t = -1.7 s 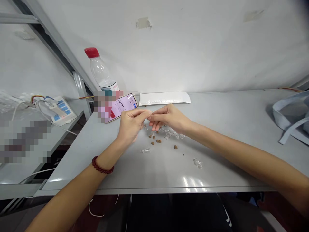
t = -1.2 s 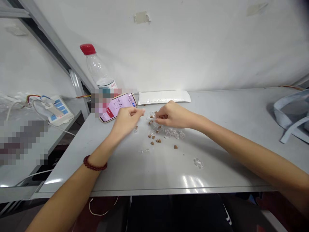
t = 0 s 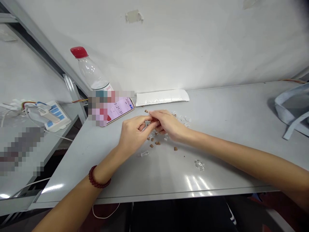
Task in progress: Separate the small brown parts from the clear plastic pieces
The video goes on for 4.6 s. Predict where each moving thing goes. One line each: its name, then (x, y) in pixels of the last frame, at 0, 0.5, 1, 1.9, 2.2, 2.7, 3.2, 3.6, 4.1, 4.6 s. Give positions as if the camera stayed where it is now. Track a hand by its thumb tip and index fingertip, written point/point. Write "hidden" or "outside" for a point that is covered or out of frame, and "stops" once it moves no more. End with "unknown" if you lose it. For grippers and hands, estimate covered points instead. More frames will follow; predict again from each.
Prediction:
handful of small brown parts: hidden hidden hidden hidden (132, 117) (139, 125) (138, 124) (136, 118) hidden hidden
left hand: (155, 122)/(156, 121) (154, 122)/(159, 124) (155, 125)/(149, 130) (144, 111)/(137, 123) (136, 112)/(134, 117) (153, 128)/(151, 125) (154, 122)/(151, 126) (140, 116)/(138, 119) (153, 118)/(144, 127) (149, 120)/(148, 125)
right hand: (148, 111)/(156, 121) (149, 112)/(157, 122) (147, 111)/(153, 124) (148, 116)/(162, 122) (166, 120)/(179, 118) (176, 121)/(183, 124) (154, 125)/(159, 130) (168, 119)/(170, 122) (164, 119)/(163, 121) (154, 121)/(149, 122)

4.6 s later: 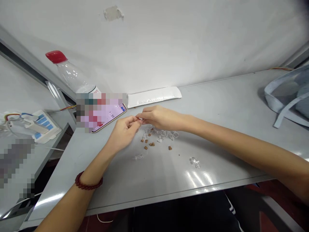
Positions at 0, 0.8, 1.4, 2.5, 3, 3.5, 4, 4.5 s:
handful of small brown parts: hidden hidden (127, 132) hidden (129, 133) (127, 129) (126, 126) (138, 133)
left hand: (141, 121)/(140, 127) (146, 118)/(146, 130) (132, 122)/(133, 129) (138, 124)/(135, 133) (138, 119)/(134, 133) (140, 120)/(136, 132) (132, 121)/(131, 126) (152, 135)/(150, 134)
right hand: (146, 122)/(142, 123) (154, 119)/(157, 126) (161, 123)/(163, 126) (147, 135)/(145, 136) (146, 126)/(145, 129) (145, 122)/(139, 124) (157, 112)/(158, 115) (168, 117)/(165, 119)

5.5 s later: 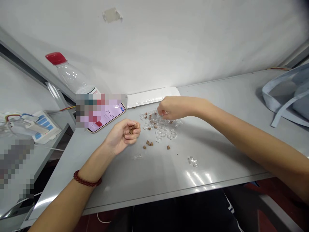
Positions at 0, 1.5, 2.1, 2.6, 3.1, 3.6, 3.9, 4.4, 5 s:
handful of small brown parts: (131, 130) (129, 128) (133, 132) (135, 134) (138, 132) (133, 130) (129, 131) (131, 131) (148, 139)
oblong clear plastic piece: (138, 157) (138, 157) (138, 157) (138, 157) (138, 157) (138, 157) (138, 157) (138, 157) (135, 170)
small clear plastic piece: hidden hidden hidden (143, 121) (144, 121) (139, 120) (138, 118) (141, 117) (141, 117)
left hand: (137, 124)/(135, 128) (132, 123)/(131, 129) (142, 125)/(138, 132) (143, 126)/(145, 133) (144, 119)/(143, 132) (141, 117)/(145, 129) (139, 117)/(136, 129) (137, 123)/(137, 127) (155, 135)/(153, 140)
right hand: (165, 117)/(167, 118) (159, 127)/(160, 128) (148, 128)/(147, 128) (149, 122)/(144, 123) (144, 127)/(140, 127) (136, 123)/(143, 126) (137, 122)/(140, 122) (139, 115)/(145, 120) (141, 114)/(145, 118)

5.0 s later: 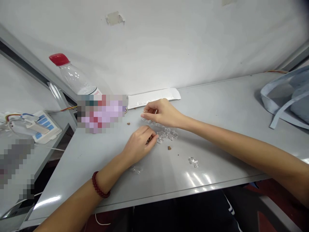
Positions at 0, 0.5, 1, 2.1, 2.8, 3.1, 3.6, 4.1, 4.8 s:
handful of small brown parts: hidden hidden hidden hidden hidden (148, 123) (139, 119) hidden hidden
oblong clear plastic piece: (137, 170) (126, 188) hidden hidden hidden hidden hidden hidden hidden
left hand: (157, 135)/(155, 140) (138, 119)/(140, 126) (126, 201)/(126, 178) (143, 114)/(145, 117) (167, 120)/(161, 134) (152, 113)/(150, 122) (144, 112)/(144, 115) (155, 115)/(156, 123) (171, 125)/(161, 136)
right hand: (143, 114)/(147, 119) (155, 128)/(154, 129) (152, 125)/(150, 124) (179, 118)/(172, 121) (168, 126)/(167, 121) (176, 122)/(174, 122) (175, 114)/(168, 114) (172, 118)/(170, 119) (163, 133)/(165, 129)

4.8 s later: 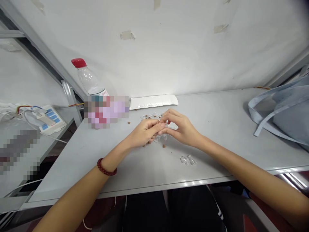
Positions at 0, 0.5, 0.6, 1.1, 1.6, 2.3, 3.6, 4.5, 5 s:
handful of small brown parts: hidden hidden hidden (141, 120) (147, 125) hidden (146, 123) (144, 121) (142, 119)
left hand: (166, 124)/(157, 133) (163, 123)/(152, 132) (158, 116)/(150, 128) (146, 117)/(145, 119) (152, 114)/(153, 123) (156, 116)/(155, 124) (152, 118)/(150, 124) (157, 122)/(155, 130) (145, 112)/(148, 119)
right hand: (159, 130)/(161, 128) (161, 125)/(161, 127) (162, 121)/(163, 124) (166, 115)/(162, 113) (161, 114)/(159, 115) (156, 119)/(155, 121) (162, 116)/(158, 113) (159, 120)/(158, 118) (163, 114)/(162, 116)

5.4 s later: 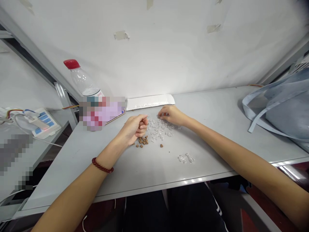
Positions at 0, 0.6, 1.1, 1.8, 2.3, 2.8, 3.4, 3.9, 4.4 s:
handful of small brown parts: (142, 123) hidden hidden (129, 117) hidden hidden (132, 118) (134, 120) hidden
left hand: (148, 115)/(146, 124) (151, 113)/(148, 125) (151, 112)/(145, 123) (134, 111)/(133, 113) (141, 112)/(141, 119) (143, 112)/(144, 121) (136, 114)/(136, 116) (139, 114)/(139, 119) (137, 107)/(137, 117)
right hand: (162, 117)/(158, 118) (153, 121)/(151, 122) (158, 115)/(156, 118) (147, 119)/(146, 118) (149, 114)/(145, 115) (147, 114)/(144, 117) (149, 114)/(143, 114) (143, 113)/(140, 112) (140, 109)/(139, 110)

